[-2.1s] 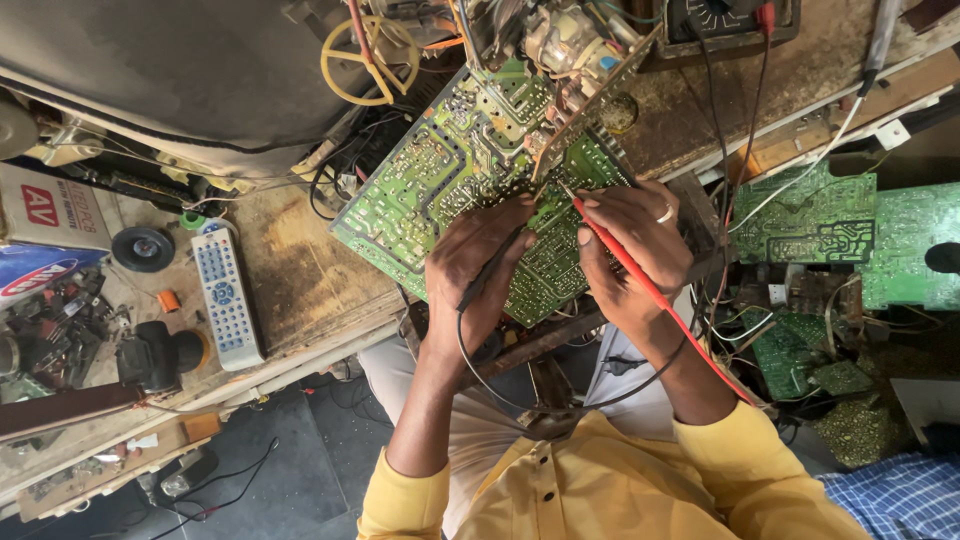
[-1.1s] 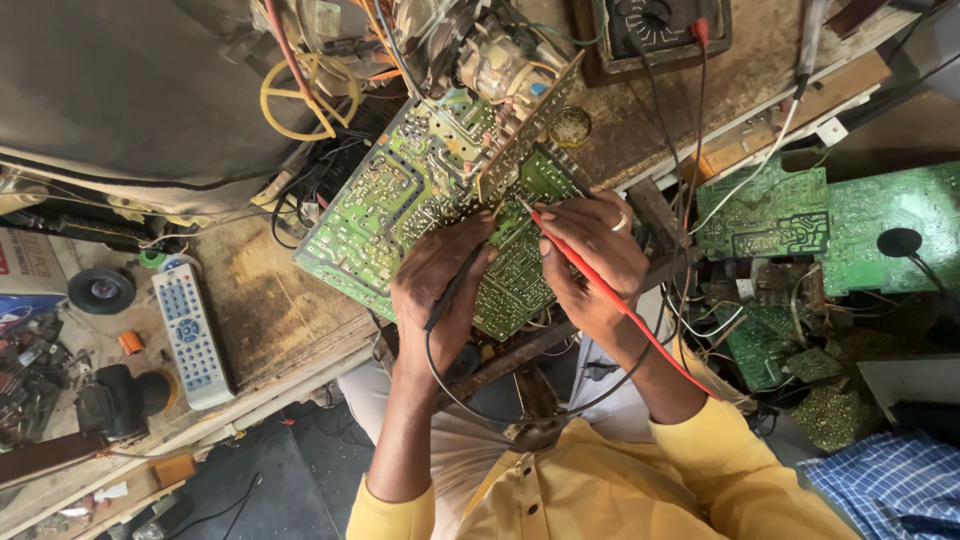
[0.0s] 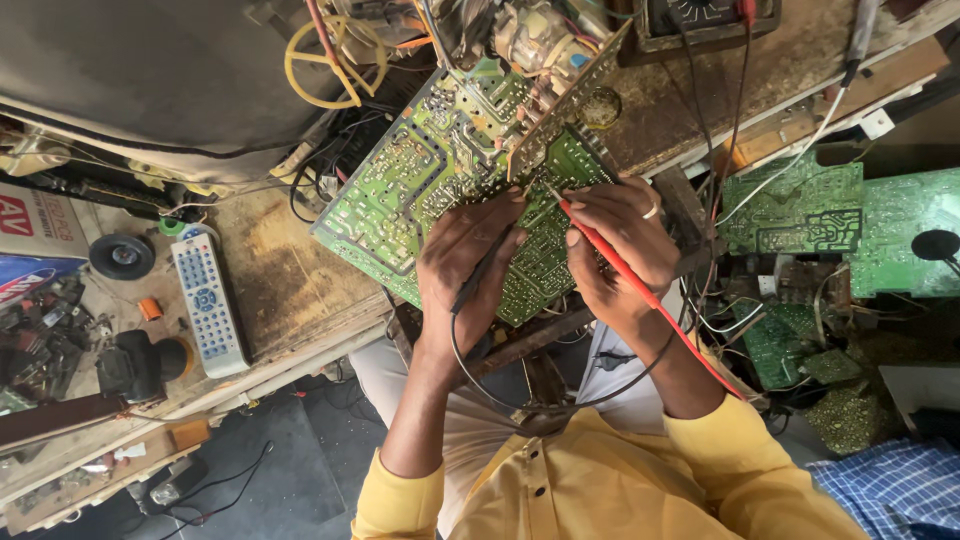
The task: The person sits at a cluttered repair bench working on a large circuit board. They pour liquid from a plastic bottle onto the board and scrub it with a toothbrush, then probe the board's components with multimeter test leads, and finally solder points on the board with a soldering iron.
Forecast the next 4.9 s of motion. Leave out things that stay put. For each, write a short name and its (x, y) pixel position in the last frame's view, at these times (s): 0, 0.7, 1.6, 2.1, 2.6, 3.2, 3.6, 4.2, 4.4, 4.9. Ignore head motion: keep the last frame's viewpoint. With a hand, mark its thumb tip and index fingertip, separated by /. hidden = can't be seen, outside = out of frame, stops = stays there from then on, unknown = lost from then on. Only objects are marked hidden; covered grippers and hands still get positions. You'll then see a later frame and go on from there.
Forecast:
black multimeter probe: (482, 267) (480, 268) (481, 265) (481, 265) (481, 264) (492, 274) (510, 274) (507, 274) (503, 275) (483, 270)
left hand: (520, 235)/(517, 202) (521, 233)/(516, 203) (519, 231)/(516, 202) (519, 232)/(517, 204) (519, 231)/(516, 202) (534, 241)/(528, 208) (550, 245)/(547, 210) (549, 243)/(545, 209) (544, 245)/(541, 213) (519, 234)/(515, 206)

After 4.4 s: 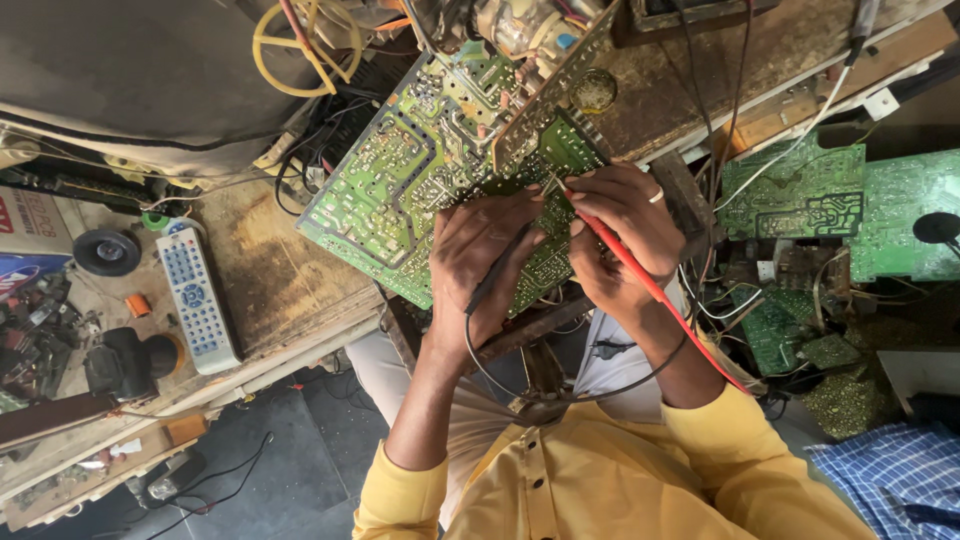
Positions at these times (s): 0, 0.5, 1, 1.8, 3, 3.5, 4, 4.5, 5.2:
black multimeter probe: (497, 267) (475, 262) (500, 266) (503, 267) (503, 262) (503, 265) (500, 265) (496, 268) (492, 270)
left hand: (537, 236)/(534, 202) (512, 224)/(507, 195) (534, 233)/(530, 202) (537, 231)/(536, 199) (535, 227)/(535, 199) (537, 228)/(536, 200) (536, 228)/(534, 200) (532, 235)/(529, 203) (524, 231)/(522, 204)
right hand: (579, 213)/(577, 199) (581, 209)/(586, 196) (581, 205)/(590, 188) (578, 204)/(585, 188) (562, 204)/(563, 185) (566, 204)/(569, 188) (577, 202)/(585, 185) stops

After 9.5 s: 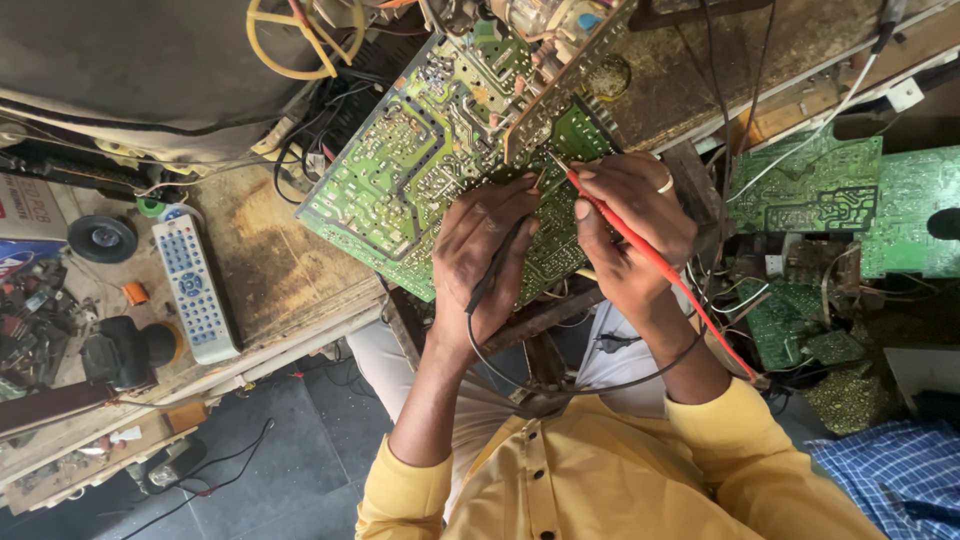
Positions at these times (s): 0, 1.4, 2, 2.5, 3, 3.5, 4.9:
red multimeter probe: (621, 225) (628, 225) (623, 223) (625, 224) (630, 218) (633, 215) (640, 215)

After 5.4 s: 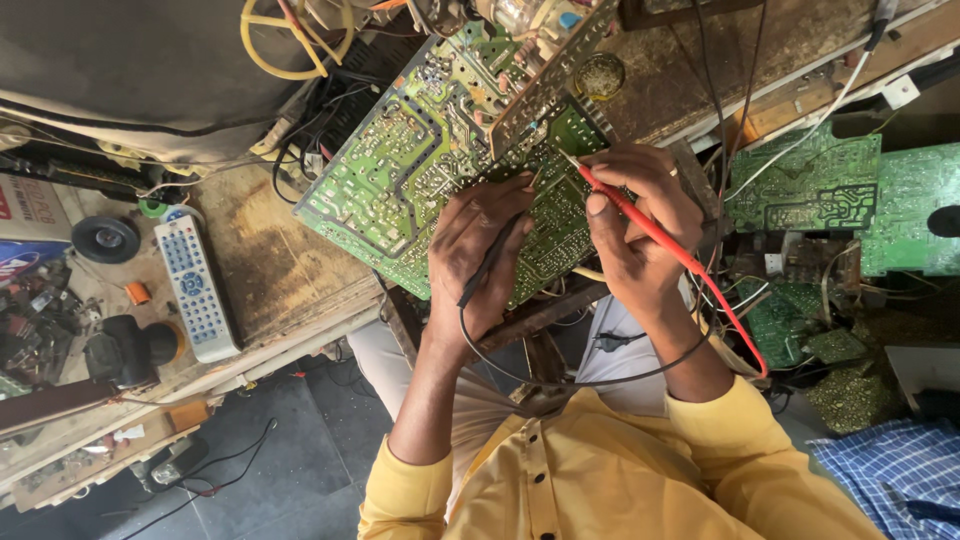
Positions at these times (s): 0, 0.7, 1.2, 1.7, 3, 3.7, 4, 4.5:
red multimeter probe: (639, 219) (639, 222) (632, 221) (626, 218) (805, 226) (622, 296) (627, 299) (644, 347)
black multimeter probe: (490, 258) (501, 262) (504, 265) (504, 261) (495, 264) (483, 273) (482, 297) (443, 396)
wooden tool drawer: (526, 301) (526, 301) (526, 301) (526, 301) (526, 301) (540, 304) (539, 311) (515, 332)
left hand: (527, 221)/(527, 195) (537, 226)/(536, 198) (539, 224)/(540, 195) (537, 222)/(538, 195) (529, 226)/(531, 202) (529, 237)/(520, 211) (521, 257)/(510, 229) (452, 359)/(440, 344)
right hand: (587, 191)/(597, 169) (590, 192)/(597, 172) (582, 191)/(589, 171) (579, 186)/(584, 168) (741, 173)/(770, 171) (593, 325)/(594, 279) (597, 310)/(593, 283) (627, 329)/(613, 323)

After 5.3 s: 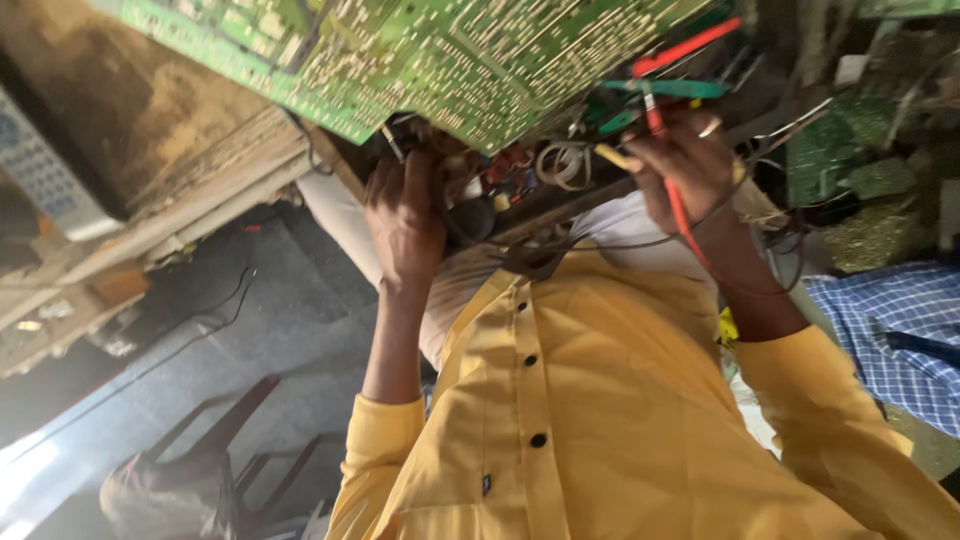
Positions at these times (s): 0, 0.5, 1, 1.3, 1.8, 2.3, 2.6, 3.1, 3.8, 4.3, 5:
red multimeter probe: (667, 172) (644, 185) (622, 216) (723, 173) (673, 194) (721, 191) (691, 180) (693, 177) (686, 184) (685, 184) (721, 181)
black multimeter probe: (420, 202) (452, 228) (501, 243) (504, 232) (516, 241) (520, 239) (528, 229) (520, 227) (518, 229) (515, 227) (508, 229)
left hand: (433, 164)/(433, 161) (470, 195)/(469, 198) (548, 222)/(544, 203) (558, 199)/(536, 202) (585, 211)/(551, 205) (579, 211)/(547, 203) (590, 194)/(553, 196) (590, 196)/(557, 195) (588, 192)/(555, 188) (586, 191)/(553, 190) (579, 188)/(544, 189)
right hand: (634, 153)/(629, 137) (596, 180)/(598, 158) (565, 215)/(570, 197) (650, 161)/(669, 147) (605, 200)/(618, 177) (654, 173)/(675, 151) (618, 183)/(637, 157) (620, 180)/(635, 154) (622, 186)/(626, 158) (619, 183)/(626, 157) (644, 172)/(665, 145)

